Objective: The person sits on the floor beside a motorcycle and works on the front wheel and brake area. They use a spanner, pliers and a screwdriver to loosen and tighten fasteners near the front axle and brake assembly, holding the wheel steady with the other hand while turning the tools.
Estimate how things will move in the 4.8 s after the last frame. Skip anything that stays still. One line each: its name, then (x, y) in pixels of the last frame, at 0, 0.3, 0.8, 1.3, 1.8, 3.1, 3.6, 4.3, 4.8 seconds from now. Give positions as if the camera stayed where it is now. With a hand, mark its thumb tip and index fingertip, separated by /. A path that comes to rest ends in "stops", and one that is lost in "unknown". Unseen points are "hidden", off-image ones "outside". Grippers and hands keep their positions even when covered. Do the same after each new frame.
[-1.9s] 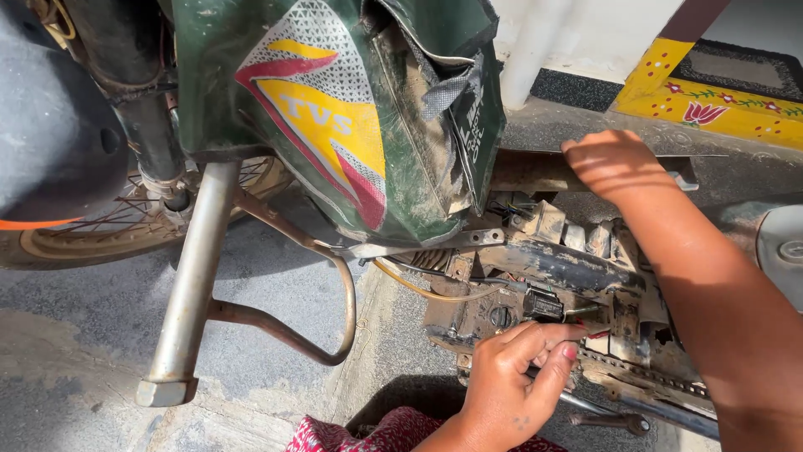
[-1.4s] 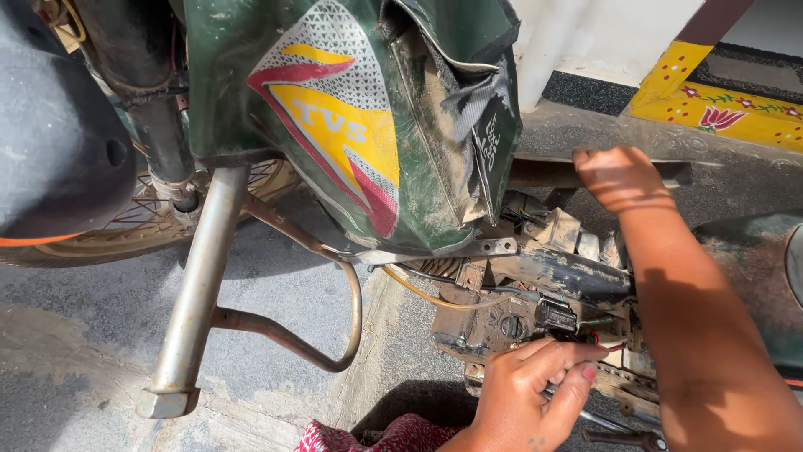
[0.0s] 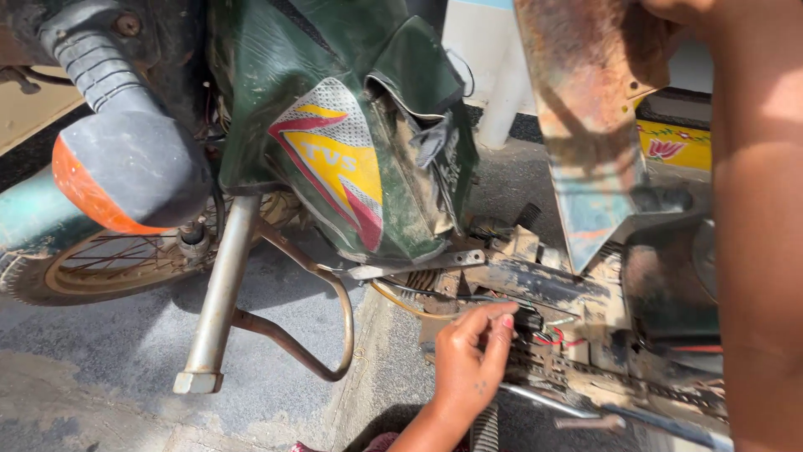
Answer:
rusty metal cover panel: (580, 88) (581, 193) outside outside outside outside outside outside hidden
left hand: (508, 317)/(513, 307) (473, 316)/(477, 306) (433, 348)/(436, 333) (562, 412)/(566, 402) outside (475, 450)/(477, 431) outside/(526, 438) outside/(516, 448) outside/(404, 451)
right hand: (633, 14)/(638, 9) (641, 136)/(640, 125) outside outside outside outside outside outside outside

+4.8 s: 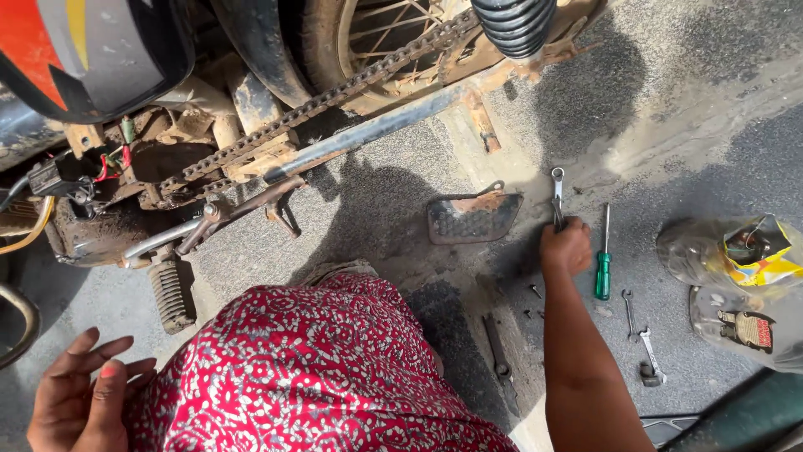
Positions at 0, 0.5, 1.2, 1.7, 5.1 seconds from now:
long silver ring spanner: (558, 216) (615, 261) (478, 300) outside outside
green-handled screwdriver: (604, 255) (599, 243) (479, 327) outside outside
left hand: (106, 366)/(92, 349) (129, 366)/(107, 350) outside/(163, 404) outside outside
right hand: (552, 227)/(565, 225) (592, 252)/(618, 260) (481, 327)/(478, 323) outside unknown

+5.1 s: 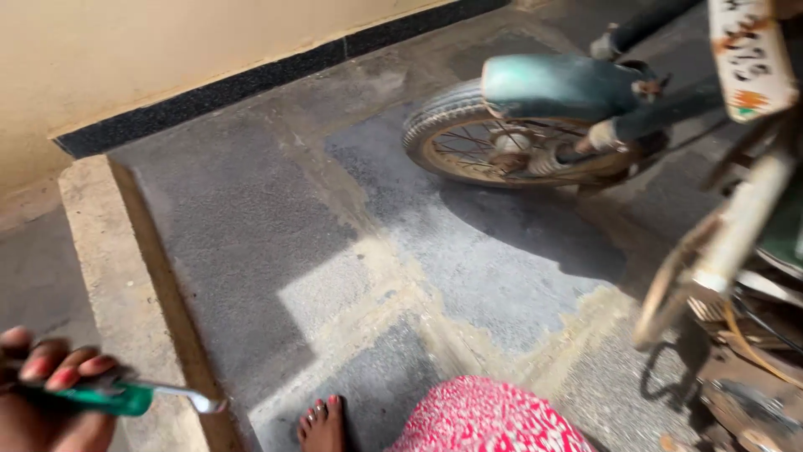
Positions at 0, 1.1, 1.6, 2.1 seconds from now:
long silver ring spanner: (132, 387) (301, 184) (264, 175) (191, 251)
green-handled screwdriver: (75, 393) (289, 172) (248, 165) (184, 252)
left hand: (273, 376)/(271, 368) (286, 141)/(299, 153) (248, 136)/(260, 145) (199, 227)/(211, 236)

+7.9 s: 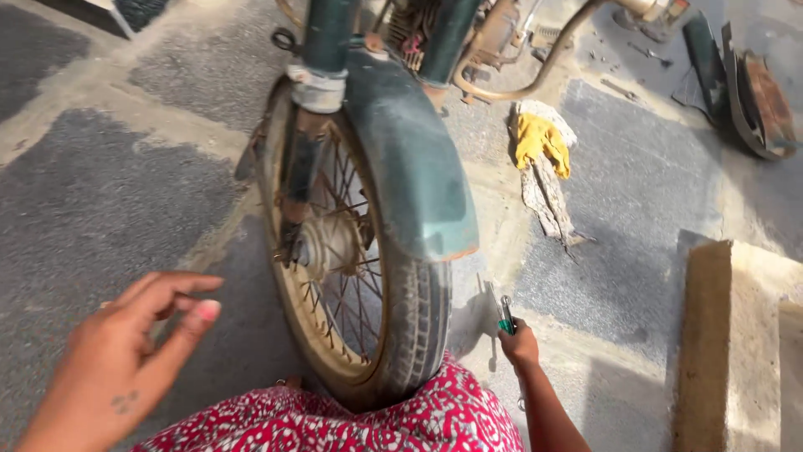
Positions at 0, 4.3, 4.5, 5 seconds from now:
left hand: (201, 307)/(203, 287) (168, 377)/(171, 351) (236, 324)/(230, 284) (310, 235)/(275, 206)
right hand: (499, 330)/(509, 319) (555, 359)/(548, 361) (543, 330)/(522, 315) (493, 219)/(434, 214)

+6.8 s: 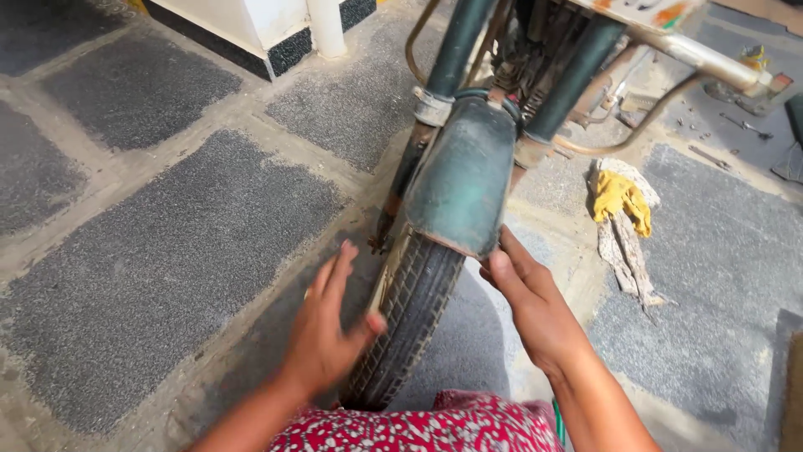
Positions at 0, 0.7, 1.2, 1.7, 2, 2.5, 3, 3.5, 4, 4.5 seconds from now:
motorcycle front wheel with green mudguard: (433, 245) (414, 241) (424, 250) (399, 245) (397, 246) (398, 243) (408, 242) stops
left hand: (385, 318)/(344, 245) (419, 329)/(408, 281) (432, 330)/(392, 279) (408, 334)/(360, 266) (406, 335)/(356, 269) (409, 335)/(357, 268) (418, 331)/(368, 267) (421, 324)/(371, 263) stops
right hand: (499, 252)/(495, 227) (616, 401)/(612, 400) (558, 435)/(564, 423) (573, 449)/(569, 431) outside/(559, 429) outside/(554, 437) outside/(550, 444) outside/(564, 446) (583, 444)/(583, 440) (579, 443)/(585, 437)

